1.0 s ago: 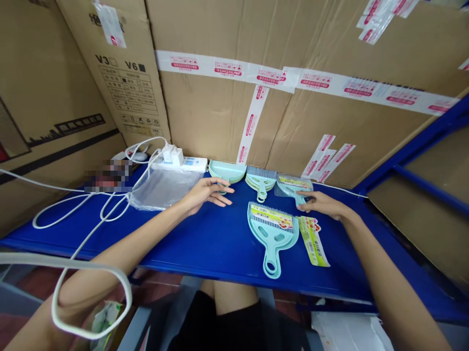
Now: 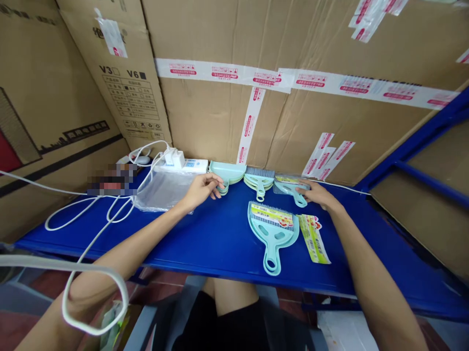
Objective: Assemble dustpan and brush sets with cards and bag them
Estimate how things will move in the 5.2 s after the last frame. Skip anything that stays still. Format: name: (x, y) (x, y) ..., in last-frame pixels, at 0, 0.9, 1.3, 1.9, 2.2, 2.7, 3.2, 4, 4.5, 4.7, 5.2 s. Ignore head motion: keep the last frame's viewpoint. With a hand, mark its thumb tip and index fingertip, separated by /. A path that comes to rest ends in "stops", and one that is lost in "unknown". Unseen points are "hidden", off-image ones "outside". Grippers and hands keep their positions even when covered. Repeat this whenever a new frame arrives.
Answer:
blue dustpan and brush set with card: (273, 230) (273, 230) (262, 235) (245, 216) (246, 222) (241, 221) (243, 216) (263, 187) (265, 189) stops
clear plastic bag: (166, 190) (166, 190) (166, 190) (166, 190) (166, 190) (166, 190) (166, 190) (175, 193) (178, 193) (179, 195) (217, 232)
left hand: (222, 183)/(222, 183) (220, 187)/(224, 187) (228, 195)/(232, 197) (235, 231)/(220, 232) (228, 229)/(216, 231) (217, 223)/(208, 225) (220, 215)/(212, 219) (173, 188)/(167, 181) (173, 182)/(170, 174) (171, 172)/(172, 169) (224, 210)/(229, 204)
right hand: (291, 188)/(296, 180) (287, 250)/(265, 199) (278, 263)/(257, 203) (249, 226)/(254, 199) (264, 209)/(260, 198) (256, 223)/(250, 204) (259, 224)/(250, 198) (274, 201)/(278, 172) (276, 201)/(280, 171) (277, 200)/(281, 171) (282, 204)/(280, 172)

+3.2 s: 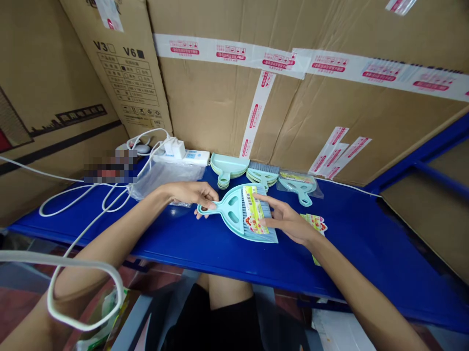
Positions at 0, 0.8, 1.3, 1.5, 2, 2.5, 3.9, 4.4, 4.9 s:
blue dustpan and brush set with card: (244, 213) (267, 183) (269, 185) (270, 183) (271, 186) (274, 202) (267, 233) (239, 240) (252, 193)
clear plastic bag: (166, 177) (173, 184) (175, 184) (175, 187) (210, 230) (214, 238) (216, 249) (221, 246) (221, 195)
left hand: (218, 211)/(210, 213) (173, 179)/(166, 171) (173, 173)/(169, 165) (170, 162)/(172, 159) (223, 205)/(230, 199) (225, 211)/(224, 215) (237, 222)/(237, 222) (240, 220)/(239, 218) (215, 164)/(213, 162)
right hand: (260, 223)/(252, 194) (279, 198)/(284, 168) (280, 198)/(287, 167) (282, 197)/(288, 166) (287, 203)/(287, 167) (290, 217)/(280, 179) (286, 243)/(261, 202) (260, 249)/(242, 204) (266, 211)/(273, 174)

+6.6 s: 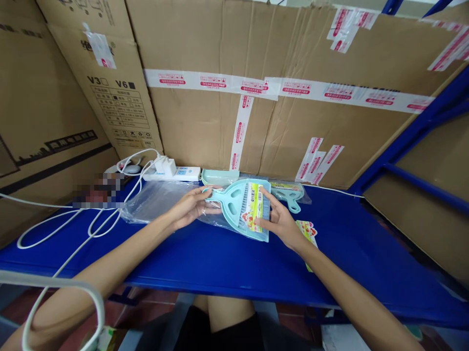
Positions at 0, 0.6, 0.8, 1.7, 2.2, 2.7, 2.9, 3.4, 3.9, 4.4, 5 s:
blue dustpan and brush set with card: (244, 207) (245, 203) (247, 201) (248, 204) (249, 215) (244, 203) (244, 203) (245, 209) (246, 209) (246, 209) (245, 205)
clear plastic bag: (229, 209) (234, 206) (237, 203) (243, 208) (245, 219) (246, 209) stops
right hand: (255, 220)/(260, 186) (259, 210)/(269, 182) (270, 196)/(271, 184) (274, 196)/(272, 197) (275, 192)/(275, 197) (276, 195)/(285, 190) (269, 202)/(272, 196) (259, 215)/(255, 200) (256, 212)/(260, 194) (259, 209)/(271, 201) (270, 198)/(277, 200)

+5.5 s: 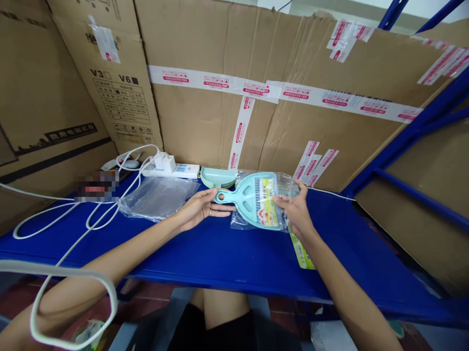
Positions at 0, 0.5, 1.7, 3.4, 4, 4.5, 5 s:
blue dustpan and brush set with card: (258, 200) (304, 189) (282, 190) stops
clear plastic bag: (262, 202) (305, 191) (283, 190) stops
light blue dustpan: (218, 176) (218, 176) (218, 176) (218, 176) (218, 179) (216, 168) (264, 238)
light green dustpan: hidden hidden hidden hidden hidden (221, 176) (264, 245)
left hand: (219, 190)/(228, 191) (210, 181)/(222, 187) (209, 181)/(221, 188) (205, 175)/(213, 187) (216, 198)/(214, 194) (209, 187)/(208, 189) (259, 293)/(262, 295)
right hand: (272, 196)/(292, 180) (301, 174)/(299, 173) (290, 207)/(285, 208) unknown

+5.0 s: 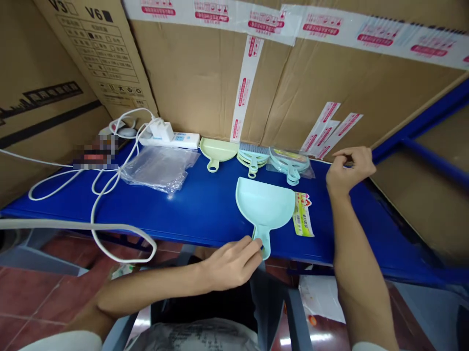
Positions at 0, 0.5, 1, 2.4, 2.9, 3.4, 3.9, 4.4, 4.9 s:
light blue dustpan: (265, 207) (267, 197) (209, 199) (210, 191) stops
light green dustpan: (265, 214) (270, 211) (267, 202) stops
light blue hand brush: (254, 156) (254, 156) (254, 156) (254, 156) (254, 156) (254, 156) (254, 156) (250, 155) (254, 144)
left hand: (256, 254)/(259, 256) (260, 243)/(273, 243) (190, 240)/(203, 239) (202, 229)/(208, 218) unknown
right hand: (343, 156)/(335, 160) (322, 159)/(315, 163) (298, 163)/(291, 167) (260, 201)/(258, 183) (269, 175)/(266, 176) (280, 163)/(280, 169) (277, 169)/(273, 172) (254, 168)/(249, 159) (260, 141)/(257, 143)

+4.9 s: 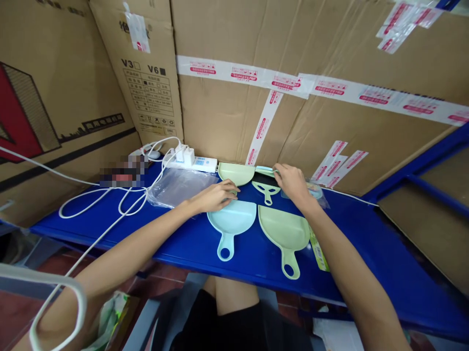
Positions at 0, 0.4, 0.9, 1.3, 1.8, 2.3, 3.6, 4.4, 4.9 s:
light blue hand brush: (267, 172) (294, 142) (269, 167) (268, 162) (275, 173) (286, 203) (234, 213) stops
light green hand brush: (267, 176) (290, 148) (262, 173) (263, 167) (273, 179) (288, 212) (291, 227) stops
left hand: (232, 198)/(238, 202) (228, 194)/(239, 198) (232, 192)/(241, 197) (235, 193)/(241, 192) (225, 170)/(224, 164) (226, 170)/(224, 168) (223, 168)/(225, 170) stops
right hand: (276, 171)/(272, 172) (309, 150)/(307, 149) (283, 166)/(282, 167) (289, 161)/(289, 162) (304, 160)/(304, 162) (298, 200)/(304, 203) (213, 267)/(220, 224) (227, 249)/(217, 236) (219, 255)/(221, 240)

